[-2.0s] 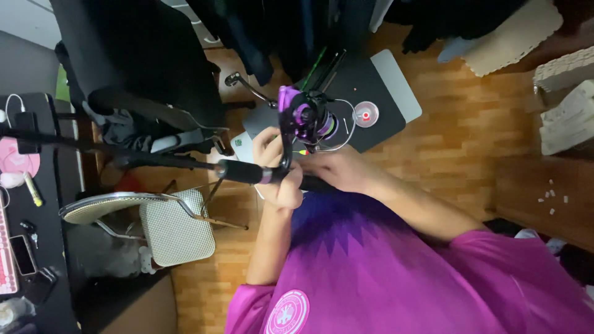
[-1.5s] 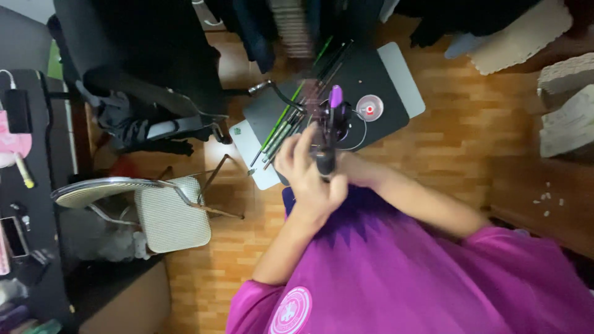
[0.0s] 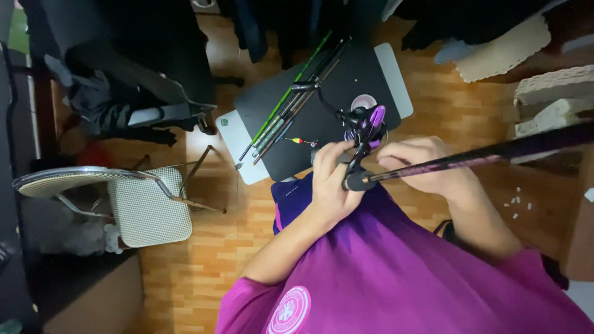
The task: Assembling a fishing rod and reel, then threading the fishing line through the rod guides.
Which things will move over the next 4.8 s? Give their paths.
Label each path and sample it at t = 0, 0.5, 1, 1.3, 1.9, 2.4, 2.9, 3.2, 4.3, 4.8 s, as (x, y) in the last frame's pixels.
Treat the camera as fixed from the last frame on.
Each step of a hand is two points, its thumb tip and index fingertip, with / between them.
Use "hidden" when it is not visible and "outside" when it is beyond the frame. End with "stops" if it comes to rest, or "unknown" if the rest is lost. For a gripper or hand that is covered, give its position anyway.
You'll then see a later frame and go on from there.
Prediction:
black fishing rod with purple reel: (356, 179) (319, 127) (357, 117) (367, 107) (400, 112) (393, 147) (382, 127) (326, 106) (240, 117) (239, 130)
thin yellow-green fishing line: hidden hidden hidden hidden (313, 67) (319, 73) hidden hidden (331, 110) (333, 114)
left hand: (367, 175)/(353, 167) (326, 144)/(328, 125) (328, 119)/(338, 116) (344, 115)/(342, 90) (269, 88)/(275, 103) (304, 20)/(303, 30) (253, 85)/(251, 81) (341, 127)/(325, 108) (264, 127)/(272, 113) (263, 146)/(276, 133)
right hand: (385, 162)/(387, 161) (376, 126)/(377, 91) (402, 58)/(380, 63) (436, 28)/(408, 34) (467, 50)/(437, 49) (451, 107)/(420, 102) (416, 115)/(392, 106) (322, 103)/(314, 92) (338, 116)/(341, 115) (348, 101)/(350, 99)

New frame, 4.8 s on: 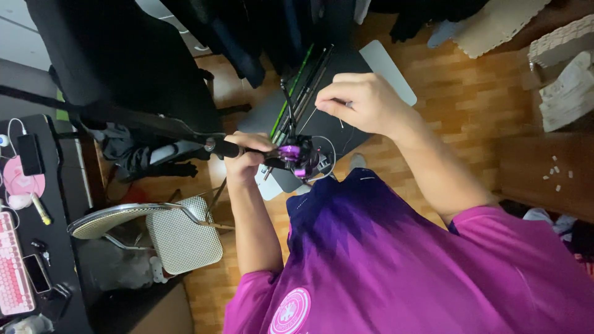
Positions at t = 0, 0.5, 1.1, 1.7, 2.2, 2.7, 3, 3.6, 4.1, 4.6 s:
black fishing rod with purple reel: (232, 150) (242, 153) (244, 146) (263, 141) (229, 128) (164, 132) (135, 144) (163, 144) (168, 148) (184, 141)
thin yellow-green fishing line: (309, 119) (287, 140) hidden hidden (325, 191) (315, 135) (322, 103) (281, 119) (283, 138) hidden
left hand: (258, 161)/(266, 147) (269, 164)/(278, 157) (272, 155)/(285, 130) (284, 138)/(281, 107) (252, 121)/(242, 93) (194, 116)/(177, 96) (167, 124)/(151, 104) (196, 125)/(184, 107) (202, 132)/(193, 116) (219, 139)/(218, 129)
right hand: (320, 105)/(323, 102) (283, 121)/(283, 116) (310, 96)/(305, 88) (302, 169)/(298, 161) (334, 231)/(333, 227) (356, 168)/(367, 171) (420, 113)/(410, 120) (288, 119)/(286, 121) (290, 145)/(289, 155) (291, 118)/(298, 116)

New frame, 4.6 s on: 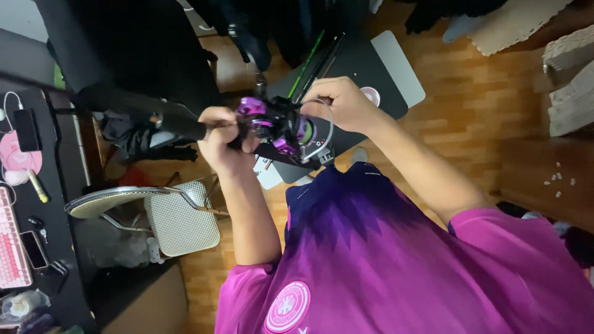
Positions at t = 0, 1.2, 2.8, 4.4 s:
black fishing rod with purple reel: (191, 128) (290, 132) (259, 139) (236, 129)
thin yellow-green fishing line: hidden (309, 113) (324, 106) (427, 77)
left hand: (228, 129)/(227, 118) (306, 155)/(313, 148) (279, 161)/(282, 158) (251, 132)/(267, 132)
right hand: (303, 111)/(310, 109) (305, 89)/(328, 71) (333, 70)/(351, 69) (469, 60)/(481, 54)

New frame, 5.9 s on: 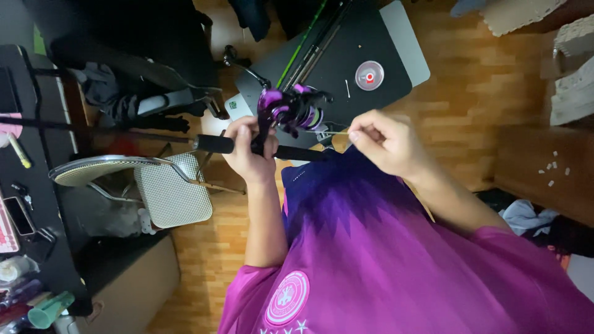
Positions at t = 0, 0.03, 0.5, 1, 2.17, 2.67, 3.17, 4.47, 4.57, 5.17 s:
black fishing rod with purple reel: (221, 145) (222, 144) (252, 126) (263, 118) (279, 107) (273, 114) (266, 108) (295, 119) (297, 121) (301, 123)
thin yellow-green fishing line: (336, 133) (337, 131) (330, 119) (329, 125) hidden hidden hidden (298, 57) hidden hidden
left hand: (244, 128)/(253, 121) (246, 127)/(254, 120) (280, 126)/(269, 97) (286, 119)/(270, 88) (289, 118)/(284, 99) (286, 121)/(282, 105) (282, 119)/(282, 98) (310, 130)/(314, 106) (311, 131)/(315, 106) (314, 134)/(319, 110)
right hand: (352, 133)/(355, 133) (354, 131)/(357, 131) (355, 127)/(359, 118) (358, 153)/(357, 149) unknown

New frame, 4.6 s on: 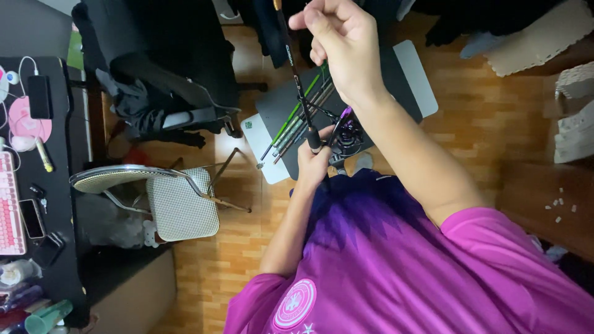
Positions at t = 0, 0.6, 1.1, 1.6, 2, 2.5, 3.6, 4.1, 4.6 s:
black fishing rod with purple reel: (314, 139) (317, 142) (315, 139) (321, 141) (326, 142) (322, 139) (308, 138) (320, 142) (323, 154)
left hand: (327, 149)/(332, 127) (329, 152)/(335, 130) (322, 144)/(322, 125) (324, 145)/(323, 129) (332, 158)/(321, 134) (276, 87)/(281, 62) (271, 10)/(280, 8) (304, 39)/(310, 47) (316, 69)/(314, 48)
right hand: (311, 16)/(306, 15) (309, 6)/(297, 4) (332, 18)/(316, 11) (353, 19)/(335, 20) (343, 42)/(332, 53) (313, 68)/(301, 77) (306, 100)/(301, 106) (318, 69)/(317, 52) (342, 68)/(337, 62)

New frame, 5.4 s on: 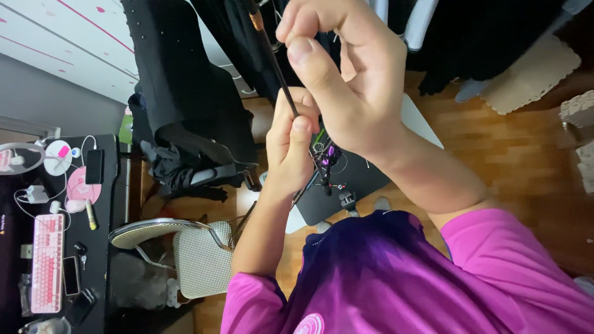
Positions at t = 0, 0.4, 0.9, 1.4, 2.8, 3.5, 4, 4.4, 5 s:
black fishing rod with purple reel: (320, 173) (323, 178) (329, 177) (328, 177) (326, 175) (328, 164) stops
thin yellow-green fishing line: hidden (307, 79) (312, 75) (312, 83) (314, 84) (315, 97) (321, 125) stops
left hand: (305, 118)/(317, 125) (311, 122)/(322, 131) (317, 127)/(327, 138) (318, 128)/(330, 138) (323, 124)/(333, 134) (277, 121)/(282, 121) (285, 57)/(288, 60) (267, 32)/(271, 48) (288, 50)/(272, 48)
right hand: (302, 46)/(302, 43) (298, 23)/(297, 29) (309, 18)/(309, 19) (305, 31)/(307, 27) (325, 28)/(307, 43) (326, 43)/(309, 53) (313, 56)/(294, 71) (310, 50)/(293, 64) (306, 50)/(290, 61)

